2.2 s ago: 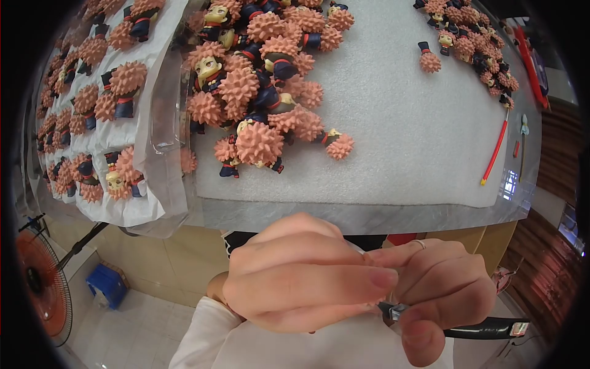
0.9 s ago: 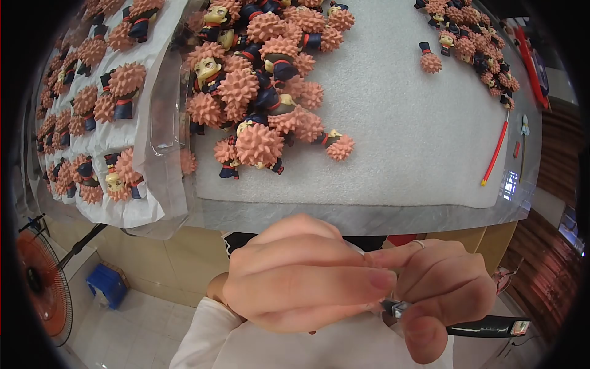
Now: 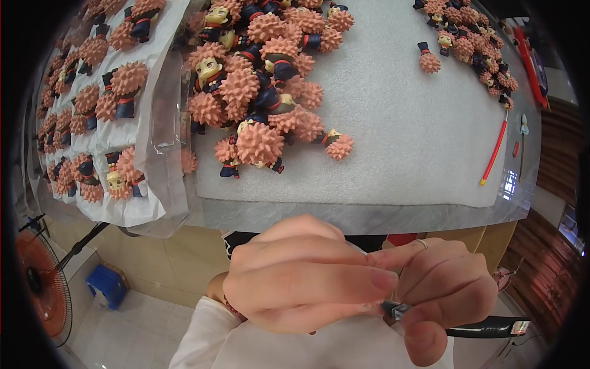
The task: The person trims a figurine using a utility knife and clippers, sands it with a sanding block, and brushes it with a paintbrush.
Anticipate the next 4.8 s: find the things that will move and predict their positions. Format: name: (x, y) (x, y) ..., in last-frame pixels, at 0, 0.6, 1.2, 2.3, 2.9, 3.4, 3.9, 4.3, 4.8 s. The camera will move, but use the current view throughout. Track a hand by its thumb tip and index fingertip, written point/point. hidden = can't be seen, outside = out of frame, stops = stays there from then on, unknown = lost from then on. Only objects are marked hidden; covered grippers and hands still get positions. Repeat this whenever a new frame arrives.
black utility knife: (466, 327) (465, 325) (466, 327) (525, 242) (521, 182) (512, 148) stops
red paintbrush: (495, 149) (495, 149) (495, 149) (495, 149) (516, 149) (557, 212) (500, 240) (485, 272) (500, 253)
pink-haired figurine: hidden hidden hidden (367, 277) (387, 247) (385, 232) (388, 223) (391, 218) (390, 219)
left hand: (374, 302)/(382, 281) (372, 301)/(381, 280) (372, 300)/(374, 281) (375, 292)/(375, 256) (393, 271)/(396, 218) (380, 258)/(385, 206) (383, 237)/(392, 198) (383, 233)/(395, 191) (385, 235)/(391, 194)
right hand: (409, 330)/(426, 316) (396, 333)/(417, 318) (407, 326)/(422, 313) (530, 178)/(537, 174) (511, 135)/(518, 117) (540, 247)/(512, 198) (411, 212)/(439, 225) (407, 220)/(433, 232) (418, 225)/(439, 235)

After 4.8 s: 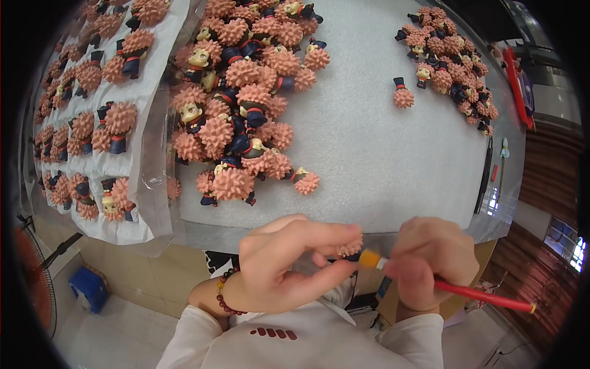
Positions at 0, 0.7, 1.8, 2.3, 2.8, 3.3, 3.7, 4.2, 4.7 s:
red paintbrush: (447, 286) (436, 303) (448, 298) (487, 260) (447, 168) (438, 261) (417, 274) (419, 270) (412, 263)
pink-haired figurine: (349, 248) (346, 255) (345, 258) (360, 257) hidden hidden hidden hidden hidden
pink-haired figurine: (402, 95) (402, 95) (402, 95) (402, 95) (402, 95) (375, 269) (360, 280) (360, 295) (358, 268)
left hand: (346, 261)/(350, 227) (343, 282)/(338, 246) (340, 274)/(344, 240) (333, 259)/(353, 234) (288, 235)/(322, 237) (355, 299)/(354, 294) (357, 321)/(342, 298) (356, 320)/(367, 286) (358, 286)/(366, 279)
right hand: (374, 256)/(394, 265) (370, 264)/(384, 270) (393, 282)/(403, 280) (506, 231)/(456, 207) (423, 132)/(438, 109) (395, 290)/(401, 258) (387, 301)/(376, 277) (377, 300)/(398, 277) (360, 296)/(393, 260)

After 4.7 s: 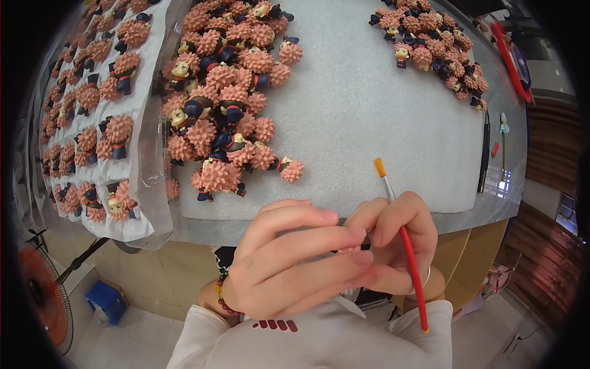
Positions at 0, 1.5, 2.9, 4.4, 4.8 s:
red paintbrush: (407, 244) (462, 219) (483, 230) (387, 263) (388, 262)
pink-haired figurine: (351, 253) (239, 156) hidden hidden hidden
pink-haired figurine: hidden hidden (436, 219) (341, 290) (341, 290)
left hand: (351, 270)/(353, 260) (259, 179)/(221, 135) (366, 247)/(361, 186) (337, 298)/(352, 267) (334, 303)/(346, 274)
right hand: (351, 279)/(381, 240) (425, 177)/(454, 173) (459, 210)/(462, 196) (355, 285)/(353, 259) (350, 280)/(347, 260)

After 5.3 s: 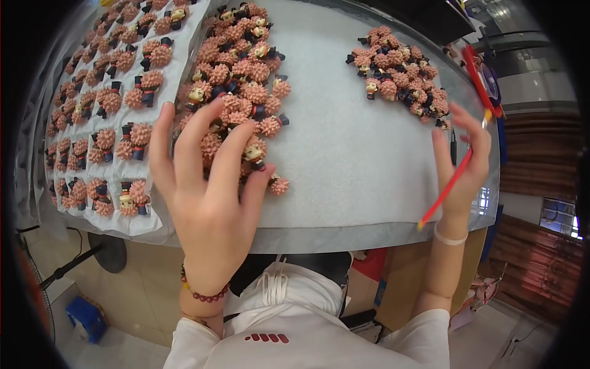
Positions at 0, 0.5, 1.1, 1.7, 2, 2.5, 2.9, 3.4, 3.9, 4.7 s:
red paintbrush: (455, 175) (474, 179) (435, 249) (365, 187) (403, 262) (382, 262) (379, 258) (375, 246) (372, 249) (403, 245)
pink-haired figurine: hidden (446, 124) (343, 276) (317, 273) (322, 281) (329, 282) (329, 279) (332, 281) (333, 288) (323, 285)
left hand: (257, 171)/(253, 135) (269, 203)/(271, 144) (348, 300)/(350, 256) (333, 301)/(323, 248) (330, 304)/(328, 252) (332, 306)/(335, 261) (335, 307)/(328, 263) (336, 295)/(339, 258) (335, 306)/(331, 277) (334, 293)/(338, 265)
right hand: (436, 135)/(453, 122) (448, 135)/(458, 127) (364, 237)/(386, 215) (317, 163)/(319, 148) (347, 265)/(363, 244) (339, 281)/(360, 265) (336, 278)/(358, 262) (340, 284)/(360, 245) (349, 286)/(364, 260) (342, 250)/(362, 233)

